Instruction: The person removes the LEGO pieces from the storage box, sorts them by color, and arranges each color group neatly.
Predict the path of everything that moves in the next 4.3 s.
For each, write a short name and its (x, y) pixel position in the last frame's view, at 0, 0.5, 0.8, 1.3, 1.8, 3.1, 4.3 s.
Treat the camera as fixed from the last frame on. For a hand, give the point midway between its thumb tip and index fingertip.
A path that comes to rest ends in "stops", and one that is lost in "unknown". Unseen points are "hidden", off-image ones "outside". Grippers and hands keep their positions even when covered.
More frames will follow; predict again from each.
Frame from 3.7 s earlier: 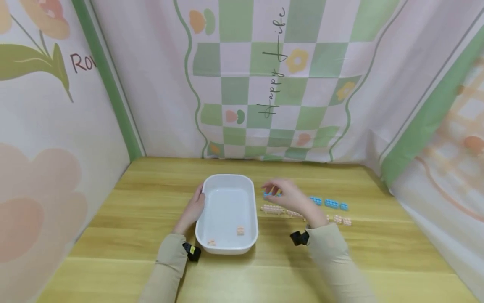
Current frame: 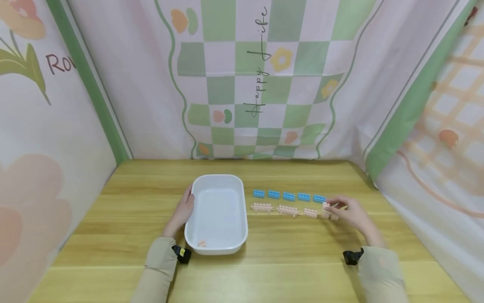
small pink LEGO brick: (326, 206) (340, 210) (343, 213) (346, 218) (345, 217) hidden (343, 219)
right hand: (336, 205) (349, 212) (353, 214) (355, 219) (353, 218) (307, 192) (213, 232)

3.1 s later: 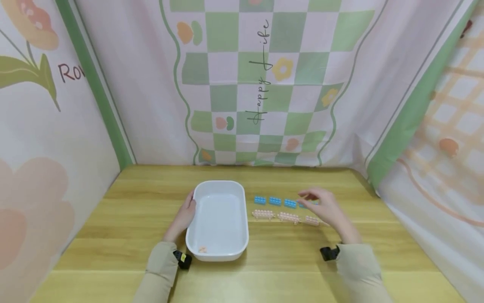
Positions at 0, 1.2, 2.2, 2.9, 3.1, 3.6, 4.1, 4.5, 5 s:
small pink LEGO piece: (203, 250) (203, 250) (202, 248) (207, 235) (213, 225) (233, 212) (268, 203) (296, 202) (322, 208)
right hand: (308, 198) (214, 237) (212, 248) (218, 236) (222, 226) (242, 212) (276, 205) (304, 204) (331, 208)

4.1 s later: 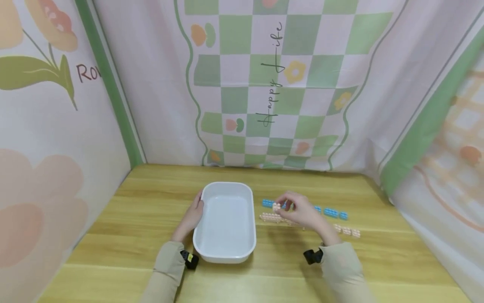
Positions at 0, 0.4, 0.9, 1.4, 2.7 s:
small pink LEGO piece: (277, 207) (305, 207) (333, 214) (355, 224) (366, 236)
right hand: (285, 209) (314, 209) (342, 215) (364, 226) (378, 238)

